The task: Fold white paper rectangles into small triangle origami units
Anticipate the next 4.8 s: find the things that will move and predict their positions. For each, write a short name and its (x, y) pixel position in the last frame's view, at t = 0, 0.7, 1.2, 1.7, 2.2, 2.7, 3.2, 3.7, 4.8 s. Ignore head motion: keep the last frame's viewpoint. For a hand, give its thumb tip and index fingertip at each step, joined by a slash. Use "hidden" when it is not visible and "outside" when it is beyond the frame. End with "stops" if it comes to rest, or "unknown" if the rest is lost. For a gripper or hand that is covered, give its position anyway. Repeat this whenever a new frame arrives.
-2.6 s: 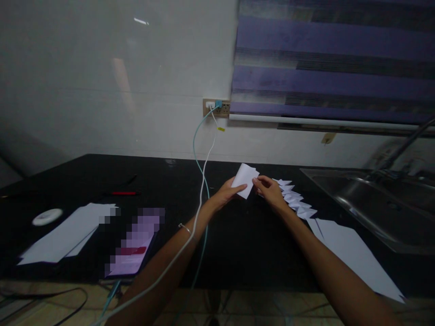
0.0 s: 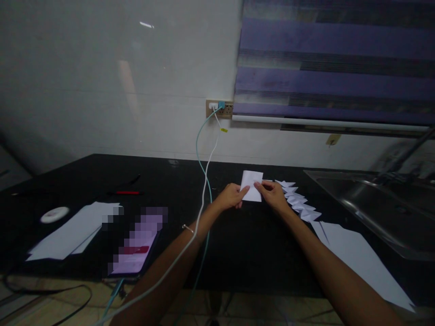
white folded paper: (252, 186) (249, 187) (246, 188) (246, 188) (245, 189) (245, 190) (244, 190) (244, 191) (245, 185)
left hand: (251, 187)/(244, 203) (249, 186)/(241, 204) (246, 183)/(241, 197) (244, 183)/(239, 200) (244, 183)/(238, 198) (243, 181)/(238, 197) (240, 179)/(239, 193) (238, 176)/(238, 189) (238, 187)/(241, 185)
right hand: (256, 184)/(255, 191) (252, 187)/(249, 187) (250, 188)/(246, 190) (249, 189)/(246, 188) (249, 189)/(246, 191) (248, 191)/(244, 190) (248, 190)/(246, 193) (248, 193)/(244, 192) (251, 187)/(250, 183)

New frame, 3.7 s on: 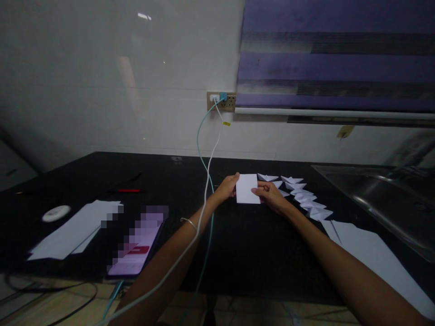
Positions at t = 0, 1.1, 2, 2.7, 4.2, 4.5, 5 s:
left hand: (241, 172)/(241, 187) (241, 184)/(245, 182) (240, 180)/(244, 182) (249, 186)/(249, 195) (248, 182)/(240, 199) (247, 178)/(241, 195) (247, 180)/(245, 192)
right hand: (252, 190)/(248, 189) (256, 184)/(254, 180) (257, 183)/(255, 181) (254, 184)/(251, 182) (254, 184)/(250, 187) stops

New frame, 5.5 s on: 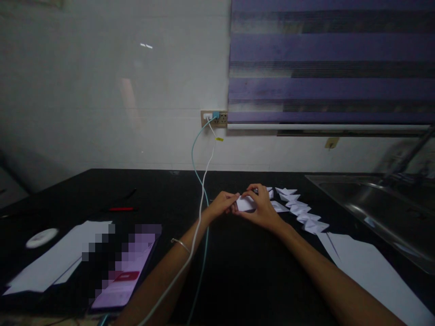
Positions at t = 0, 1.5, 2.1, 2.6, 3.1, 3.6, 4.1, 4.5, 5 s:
white folded paper: (245, 204) (244, 202) (244, 194) (246, 198) (246, 199) stops
left hand: (241, 194)/(238, 208) (244, 203)/(246, 199) (241, 196)/(238, 197) (243, 197)/(241, 193) (243, 196)/(242, 190) (244, 196)/(245, 200) (244, 195)/(245, 200) (243, 195)/(242, 201) (243, 195)/(242, 202)
right hand: (239, 211)/(242, 197) (248, 199)/(245, 200) (247, 200)/(246, 198) (250, 195)/(249, 195) (250, 194)/(251, 193) (249, 195)/(250, 194) (248, 195)/(251, 192) (248, 196)/(252, 189) (247, 197)/(247, 194)

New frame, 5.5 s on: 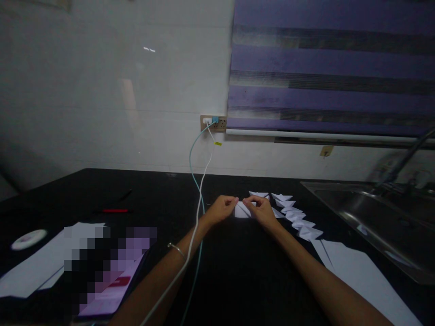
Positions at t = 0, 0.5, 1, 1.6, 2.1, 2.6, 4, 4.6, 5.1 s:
white folded paper: (242, 209) (241, 210) (241, 205) (240, 201) (242, 197) (243, 199) (240, 205) stops
left hand: (240, 198)/(236, 210) (243, 206)/(241, 211) (241, 201)/(239, 205) (238, 197)/(236, 202) (233, 189)/(236, 196) (237, 195)/(237, 195) (237, 198)/(239, 202) (235, 200)/(237, 205) (235, 204)/(237, 205)
right hand: (244, 200)/(244, 204) (242, 202)/(241, 204) (241, 207)/(243, 201) (242, 207)/(241, 199) (244, 201)/(243, 200) (250, 202)/(246, 191) (245, 207)/(236, 201) (243, 209)/(234, 206) (241, 211)/(231, 209)

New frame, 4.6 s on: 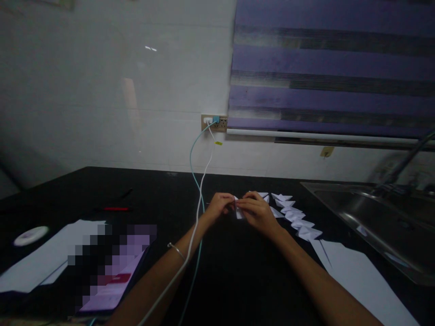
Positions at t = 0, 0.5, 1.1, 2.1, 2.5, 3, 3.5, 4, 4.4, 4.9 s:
left hand: (235, 199)/(237, 204) (235, 203)/(236, 205) (236, 194)/(235, 202) (239, 200)/(239, 207) (240, 200)/(239, 208) (239, 200)/(236, 209) (238, 198)/(236, 210) (235, 194)/(243, 198) (239, 199)/(246, 200) (240, 200)/(240, 198)
right hand: (243, 208)/(234, 206) (241, 210)/(230, 208) (239, 211)/(233, 206) (239, 204)/(237, 204) (239, 204)/(238, 207) (238, 207)/(237, 211) (237, 209)/(236, 214) (240, 203)/(239, 210) (241, 202)/(237, 199) (241, 202)/(241, 197)

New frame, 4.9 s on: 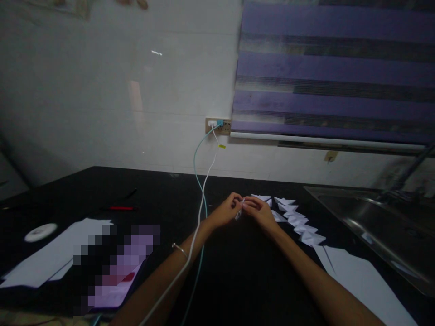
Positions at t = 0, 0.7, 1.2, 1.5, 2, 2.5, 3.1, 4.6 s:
left hand: (243, 203)/(243, 201) (241, 201)/(243, 209) (246, 208)/(248, 212) (246, 214)/(243, 221) (245, 210)/(242, 219) (244, 209)/(239, 221) (243, 205)/(236, 224) (242, 206)/(241, 214)

